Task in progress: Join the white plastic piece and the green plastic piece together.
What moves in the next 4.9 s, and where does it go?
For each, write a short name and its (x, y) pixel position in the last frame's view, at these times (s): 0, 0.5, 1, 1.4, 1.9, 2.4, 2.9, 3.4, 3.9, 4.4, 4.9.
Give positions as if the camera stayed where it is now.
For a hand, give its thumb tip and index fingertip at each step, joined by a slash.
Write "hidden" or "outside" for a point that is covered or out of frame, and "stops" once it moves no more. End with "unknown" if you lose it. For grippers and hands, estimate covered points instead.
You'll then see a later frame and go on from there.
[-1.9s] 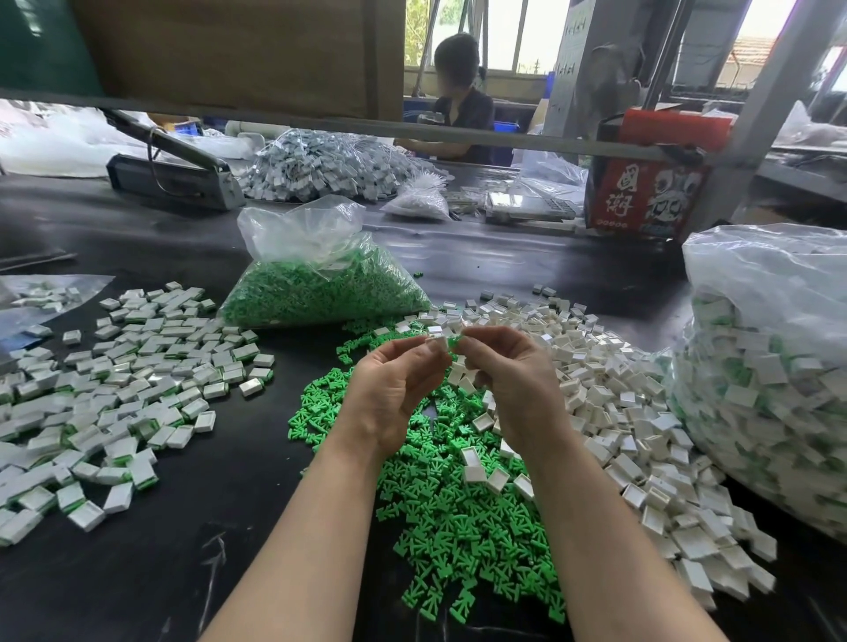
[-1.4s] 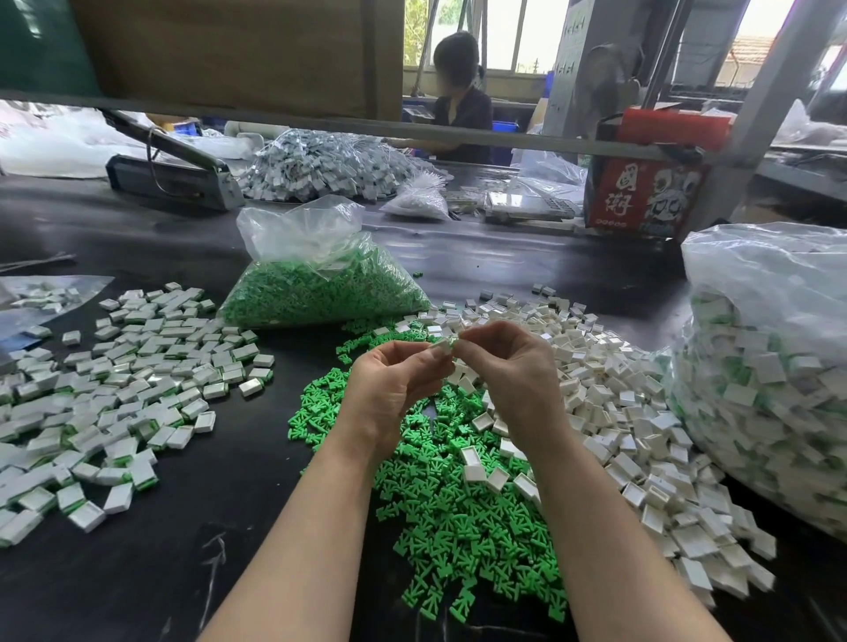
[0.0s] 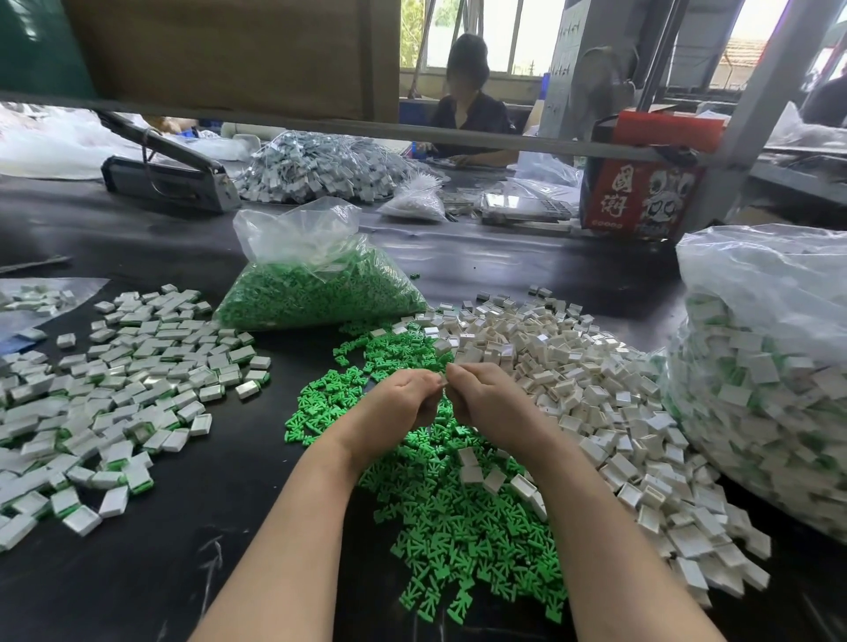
left hand: (441, 376)/(444, 400) (441, 384)/(414, 408) (443, 384)/(438, 407) (444, 384)/(436, 410) (443, 379)/(426, 407) (443, 379)/(425, 405) (437, 384)/(441, 411) (444, 384)/(436, 409) (446, 383)/(442, 412) (449, 386)/(450, 418) (447, 377)/(440, 405)
right hand: (444, 366)/(456, 402) (438, 366)/(455, 410) (443, 363)/(450, 416) (444, 367)/(454, 416) (446, 369)/(462, 405) (449, 362)/(467, 398) (435, 362)/(438, 420) (444, 369)/(452, 418) (444, 367)/(454, 418) (448, 369)/(456, 417) (451, 361)/(461, 396)

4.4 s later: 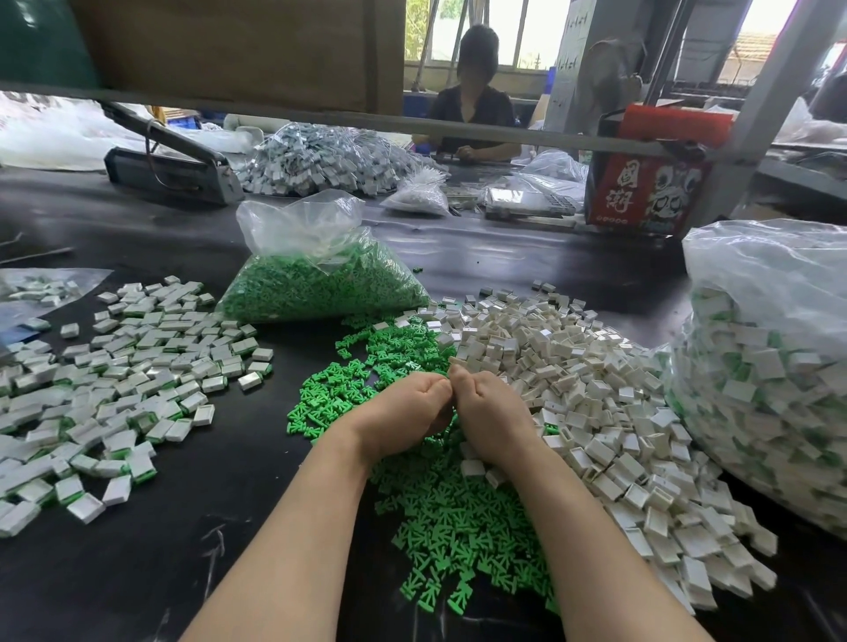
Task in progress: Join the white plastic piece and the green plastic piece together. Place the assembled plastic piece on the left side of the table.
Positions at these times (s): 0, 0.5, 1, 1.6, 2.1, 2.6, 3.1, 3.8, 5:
small white plastic housing: hidden (451, 373) (450, 372) hidden hidden hidden (460, 365) (461, 354) hidden
small green plastic clip: hidden hidden hidden hidden hidden hidden (468, 363) (467, 350) (443, 357)
left hand: (452, 380)/(452, 412) (450, 370)/(443, 398) (443, 366)/(435, 392) (447, 372)/(428, 394) (451, 375)/(469, 403) (459, 371)/(478, 401) (459, 365)/(467, 391) (460, 356)/(477, 352) (442, 360)/(445, 375)
right hand: (451, 362)/(458, 411) (454, 354)/(464, 390) (461, 350)/(462, 382) (450, 352)/(456, 389) (447, 351)/(444, 397) (458, 357)/(449, 397) (474, 346)/(456, 387) (476, 322)/(448, 391) (447, 347)/(449, 390)

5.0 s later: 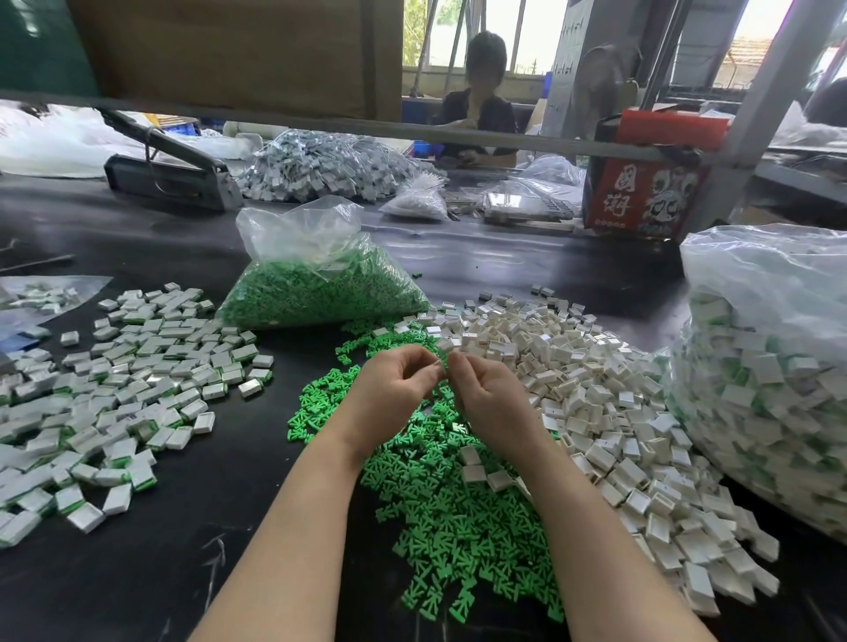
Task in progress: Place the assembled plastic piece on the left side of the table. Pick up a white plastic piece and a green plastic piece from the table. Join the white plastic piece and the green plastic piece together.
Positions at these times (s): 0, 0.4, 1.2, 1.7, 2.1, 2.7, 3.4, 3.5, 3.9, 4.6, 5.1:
small white plastic housing: hidden (446, 370) hidden hidden hidden (452, 350) hidden hidden hidden hidden hidden
small green plastic clip: (443, 363) (448, 360) hidden hidden hidden (455, 349) hidden hidden hidden hidden hidden
left hand: (442, 366)/(445, 381) (445, 360)/(457, 385) (449, 372)/(464, 393) (448, 377)/(459, 399) (448, 373)/(465, 388) (451, 353)/(469, 353) (456, 356)/(475, 364) (460, 359)/(475, 363) (448, 358)/(465, 371) (374, 351)/(364, 346) (278, 369)/(271, 353)
right hand: (447, 352)/(449, 395) (453, 360)/(458, 394) (446, 360)/(449, 409) (450, 365)/(457, 413) (457, 354)/(453, 404) (457, 336)/(425, 377) (440, 353)/(443, 391) (438, 357)/(445, 395) (447, 344)/(433, 393) (478, 343)/(467, 377) (461, 381)/(458, 382)

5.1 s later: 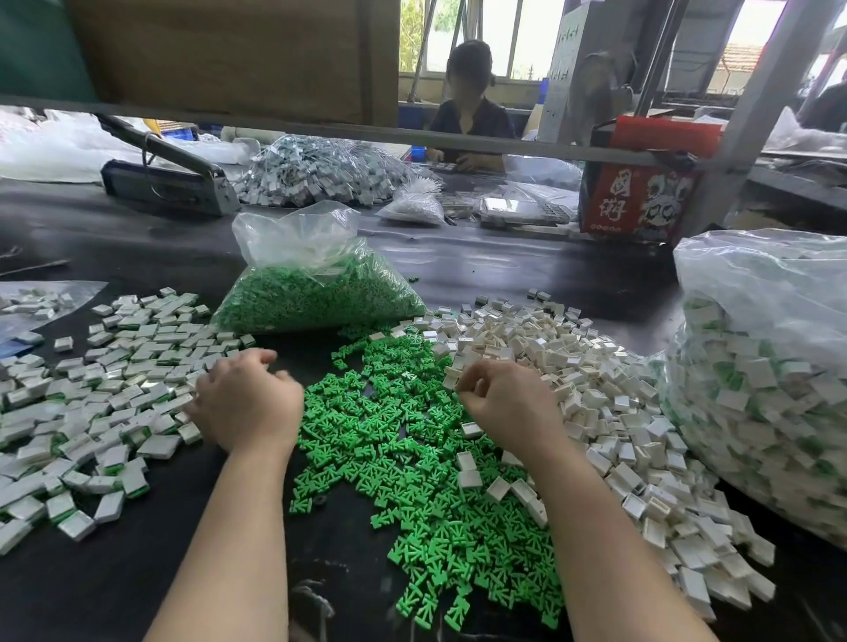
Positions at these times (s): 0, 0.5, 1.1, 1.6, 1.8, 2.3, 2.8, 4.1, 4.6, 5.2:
small white plastic housing: hidden hidden (420, 358) (401, 352) (408, 357) (430, 353) (441, 358) hidden hidden hidden
left hand: (273, 374)/(267, 358) (416, 374)/(424, 370) (423, 363)/(421, 354) (409, 355)/(405, 341) (412, 357)/(400, 347) (429, 364)/(424, 352) (443, 367)/(434, 356) (436, 375)/(450, 401) (441, 381)/(461, 398) (450, 378)/(472, 394)
right hand: (457, 385)/(453, 387) (458, 385)/(457, 378) (417, 425)/(420, 416) (448, 372)/(437, 363) (451, 367)/(439, 356) (457, 352)/(452, 343) (454, 345)/(453, 339) (440, 367)/(446, 409) (449, 367)/(452, 415) (454, 364)/(452, 415)

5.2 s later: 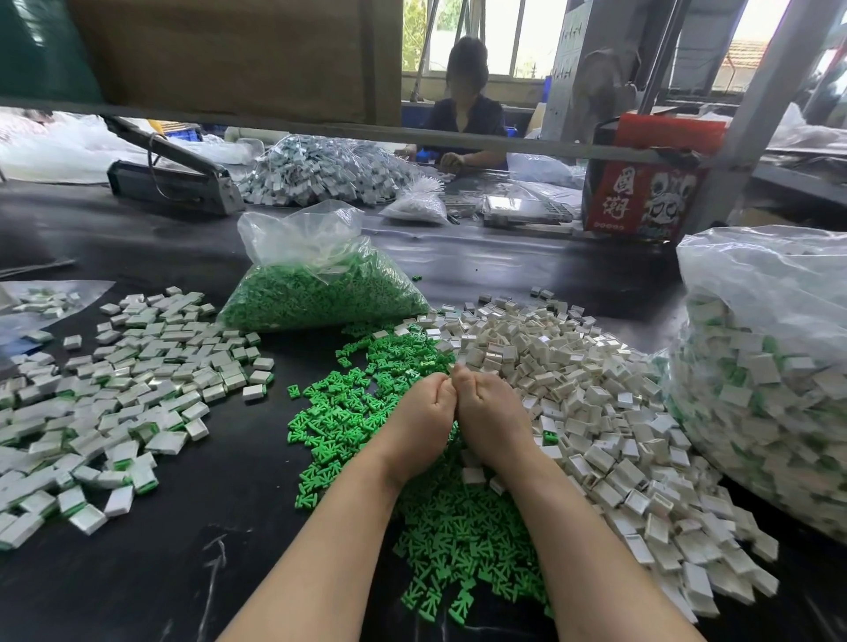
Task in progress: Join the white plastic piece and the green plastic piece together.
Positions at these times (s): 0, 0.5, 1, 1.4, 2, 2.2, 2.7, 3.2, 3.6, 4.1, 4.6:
left hand: (453, 375)/(476, 391) (455, 378)/(476, 394) (455, 371)/(478, 389) (452, 372)/(472, 391) (450, 378)/(463, 402) (447, 380)/(467, 398) (453, 379)/(466, 406) (448, 379)/(445, 401) (449, 382)/(442, 406) (446, 379)/(455, 399) (447, 379)/(459, 401)
right hand: (457, 361)/(456, 412) (470, 358)/(465, 396) (468, 350)/(462, 402) (467, 350)/(461, 400) (451, 361)/(461, 411) (448, 365)/(459, 417) (458, 367)/(468, 401) (460, 363)/(473, 399) (459, 369)/(472, 403) (455, 364)/(460, 399) (451, 365)/(455, 406)

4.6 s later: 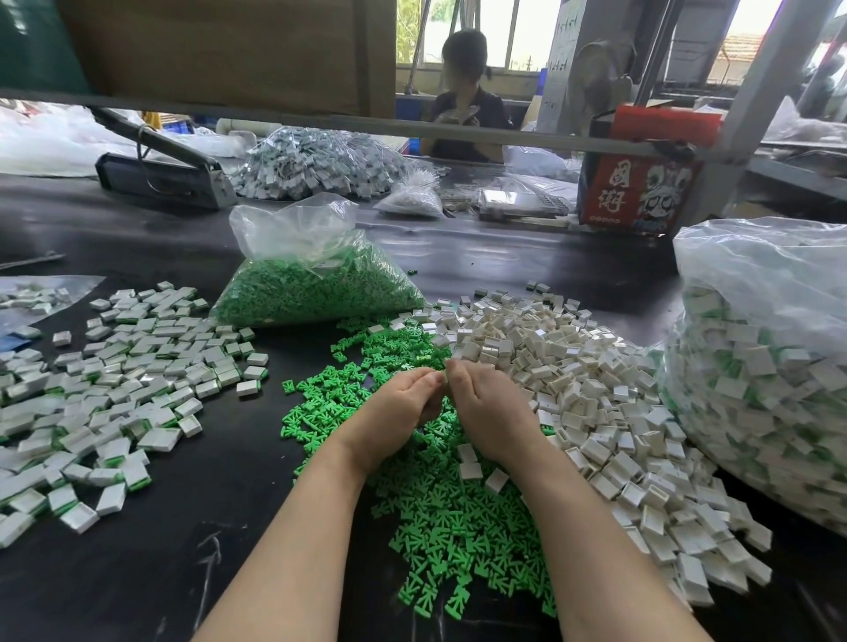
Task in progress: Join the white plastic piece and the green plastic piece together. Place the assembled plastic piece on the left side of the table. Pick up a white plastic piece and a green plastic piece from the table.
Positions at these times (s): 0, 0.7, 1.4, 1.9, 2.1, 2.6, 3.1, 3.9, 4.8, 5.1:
small white plastic housing: hidden hidden (437, 382) (447, 376) (445, 370) (441, 357) (437, 343) (434, 352) hidden hidden
small green plastic clip: hidden hidden hidden hidden hidden hidden (466, 338) (442, 350) stops
left hand: (443, 373)/(455, 395) (445, 373)/(469, 392) (435, 360)/(445, 397) (443, 365)/(458, 380) (444, 369)/(442, 377) (439, 367)/(441, 374) (439, 350)/(441, 349) (438, 354)/(441, 357) (431, 356)/(437, 378) (439, 358)/(446, 383)
right hand: (447, 359)/(451, 400) (451, 362)/(435, 397) (452, 355)/(454, 403) (465, 339)/(454, 385) (457, 339)/(449, 381) (451, 352)/(447, 362) (473, 335)/(464, 343) (447, 350)/(444, 356) (447, 350)/(448, 383) (451, 349)/(455, 382)

